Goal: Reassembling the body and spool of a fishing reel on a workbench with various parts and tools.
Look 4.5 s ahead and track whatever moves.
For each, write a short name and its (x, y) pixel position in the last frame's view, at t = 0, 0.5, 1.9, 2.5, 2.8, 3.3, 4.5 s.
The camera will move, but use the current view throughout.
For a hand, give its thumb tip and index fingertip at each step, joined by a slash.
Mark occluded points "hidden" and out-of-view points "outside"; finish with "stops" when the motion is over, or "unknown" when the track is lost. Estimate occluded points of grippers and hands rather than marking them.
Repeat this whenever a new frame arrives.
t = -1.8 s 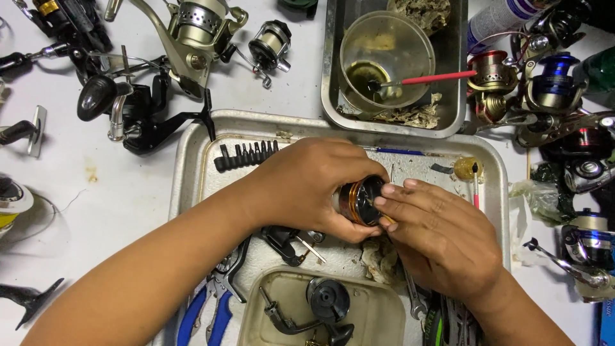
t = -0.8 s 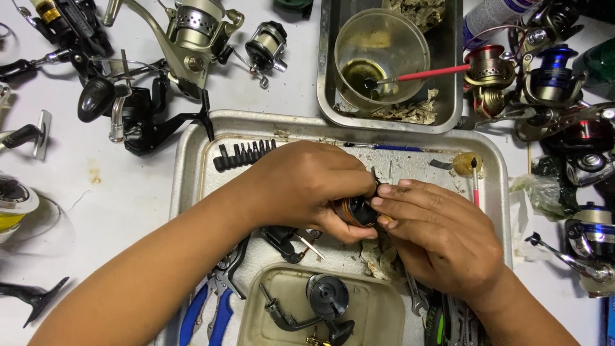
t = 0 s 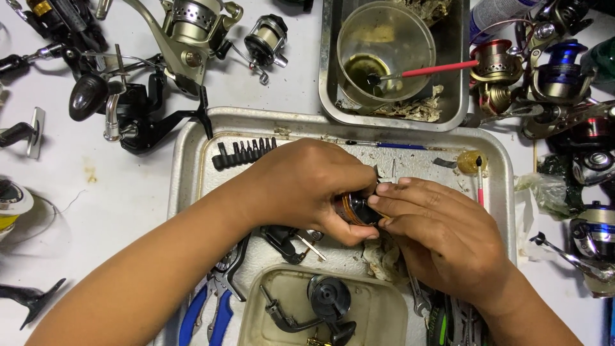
thin wooden stick: hidden hidden (378, 199) (376, 201) (375, 202) hidden (433, 207)
left hand: (372, 233)/(342, 199) (372, 231)/(343, 197) (373, 226)/(346, 196) (372, 226)/(344, 194) (372, 226)/(347, 195) (365, 221)/(340, 196) (374, 232)/(358, 200)
right hand: (385, 228)/(385, 221) (380, 221)/(385, 217) (385, 206)/(400, 204) (381, 212)/(391, 213) (383, 208)/(391, 214) (382, 213)/(385, 212) (399, 208)/(418, 202)

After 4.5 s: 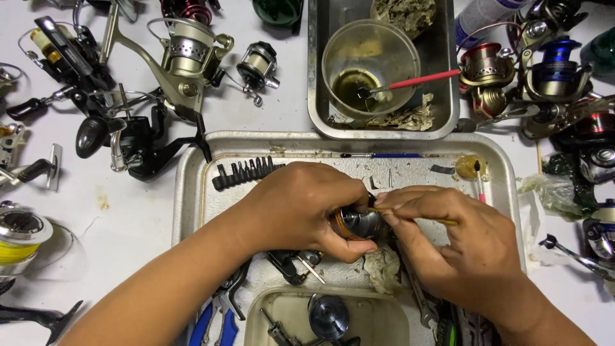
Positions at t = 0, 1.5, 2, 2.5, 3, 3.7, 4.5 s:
black and gold spool with white line: (356, 221) (351, 224) (354, 226) (358, 211) (357, 199) (416, 257) (333, 183)
thin wooden stick: (423, 216) hidden hidden (497, 209) (447, 227) hidden hidden
left hand: (367, 243)/(348, 214) (362, 239)/(339, 212) (368, 238)/(343, 214) (370, 240)/(366, 202) (376, 242)/(387, 180) outside/(385, 237) (243, 229)/(244, 214)
right hand: (387, 220)/(403, 213) (376, 219)/(382, 224) (379, 218)/(380, 219) (465, 206)/(482, 200) (476, 288)/(443, 275) (453, 319)/(438, 220) (334, 202)/(316, 159)

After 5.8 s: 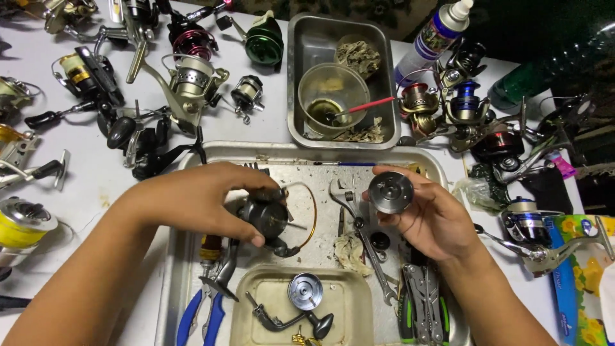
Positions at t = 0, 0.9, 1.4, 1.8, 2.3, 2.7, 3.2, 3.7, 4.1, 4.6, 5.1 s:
black and gold spool with white line: (390, 192) (388, 192) (377, 188) (356, 187) (344, 179) (342, 181) (341, 181) (341, 186) (341, 193) stops
dark reel body with gold bail: (263, 215) (327, 204) (319, 191) (307, 189) (299, 181) (298, 181) (300, 183) (300, 187) stops
left hand: (257, 240)/(282, 196) (343, 237)/(321, 193) (339, 223)/(334, 164) (326, 230)/(327, 159) (321, 210)/(317, 164) (319, 214)/(316, 154) (321, 217)/(314, 153) (320, 217)/(318, 159) (317, 226)/(317, 163) (317, 226)/(318, 166) (315, 221)/(321, 165)
right hand: (414, 188)/(373, 168) (407, 197)/(391, 165) (387, 215)/(401, 178) (369, 218)/(377, 182) (367, 206)/(368, 181) (354, 205)/(366, 188) (361, 200)/(366, 184) (361, 206)/(367, 190) (361, 214)/(363, 195) (357, 224)/(362, 204) (356, 219)/(362, 199)

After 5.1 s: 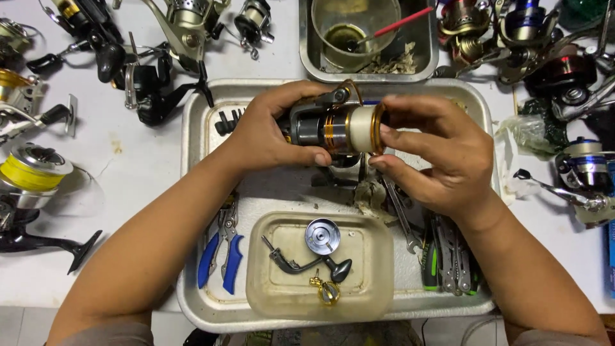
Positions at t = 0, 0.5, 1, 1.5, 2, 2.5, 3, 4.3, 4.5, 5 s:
black and gold spool with white line: (356, 130) (354, 130) (336, 129) (332, 121) (332, 104) (334, 111) (341, 121) (338, 127) (346, 146) (344, 140)
dark reel body with gold bail: (307, 125) (306, 125) (301, 123) (300, 118) (304, 107) (299, 111) (307, 120) (304, 127) (313, 146) (309, 141)
round black drag knob: (405, 187) (405, 187) (405, 187) (405, 187) (408, 187) (418, 108) (389, 112) (377, 124) (392, 139) (393, 132)
left hand: (328, 161)/(336, 98) (324, 159)/(333, 97) (328, 165)/(335, 101) (320, 157)/(328, 93) (308, 103)/(322, 79) (328, 138)/(329, 84) (337, 147)/(341, 91) (338, 152)/(344, 89) (344, 167)/(357, 112) (346, 162)/(357, 106)
right hand: (376, 159)/(383, 135) (383, 155)/(383, 129) (373, 157)/(379, 133) (392, 139)/(394, 115) (408, 205)/(395, 175) (417, 123)/(406, 89) (387, 134)/(393, 98) (387, 127)/(380, 117) (402, 123)/(404, 161) (407, 130)/(395, 159)

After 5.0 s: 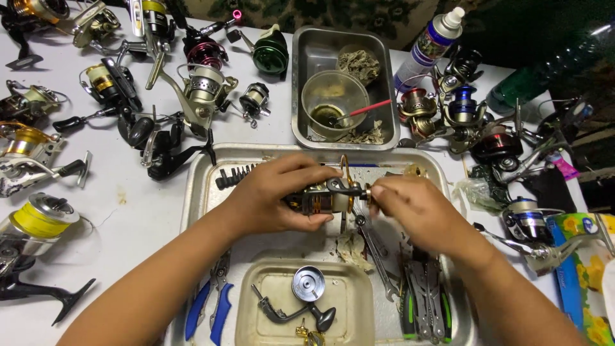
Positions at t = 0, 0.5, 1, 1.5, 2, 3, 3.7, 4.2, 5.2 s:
black and gold spool with white line: (329, 199) (337, 214) (336, 207) (336, 206) (335, 206) (335, 210) (336, 201) (338, 207) (341, 210)
dark reel body with gold bail: (301, 200) (308, 213) (305, 206) (304, 205) (304, 205) (304, 208) (304, 201) (308, 205) (312, 209)
round black drag knob: (368, 193) (376, 208) (377, 203) (377, 201) (378, 202) (374, 205) (373, 196) (375, 202) (384, 206)
left hand: (331, 217)/(339, 174) (336, 229)/(349, 189) (338, 226)/(344, 181) (337, 224)/(342, 178) (340, 225)/(345, 177) (336, 227)/(344, 185) (336, 221)/(343, 176) (339, 224)/(348, 181) (337, 226)/(346, 184)
right hand: (379, 193)/(371, 216) (389, 200)/(382, 231) (384, 199)/(377, 191) (381, 214)/(380, 184) (383, 216)/(380, 187) (376, 191)/(389, 240) (377, 209)/(375, 181) (382, 207)/(380, 202) (388, 191)/(392, 219)

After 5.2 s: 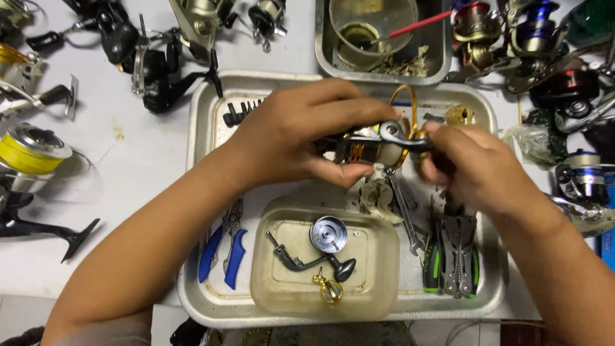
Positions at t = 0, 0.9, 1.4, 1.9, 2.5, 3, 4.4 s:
black and gold spool with white line: (379, 150) (379, 143) (378, 138) (379, 135) (378, 140) (379, 143) (370, 133)
dark reel body with gold bail: (341, 147) (340, 141) (338, 136) (338, 133) (339, 137) (338, 138) (329, 131)
round black drag knob: (423, 148) (424, 137) (423, 136) (425, 132) (422, 136) (427, 138) (416, 127)
left hand: (371, 169)/(391, 115) (372, 156)/(388, 106) (375, 153)/(389, 101) (377, 150)/(388, 96) (373, 154)/(389, 102) (374, 153)/(390, 102) (369, 149)/(380, 91)
right hand: (431, 130)/(432, 164) (442, 124)/(437, 154) (438, 128)/(432, 97) (436, 133)/(434, 91) (437, 135)/(440, 154) (439, 112)/(421, 163) (435, 110)/(418, 152)

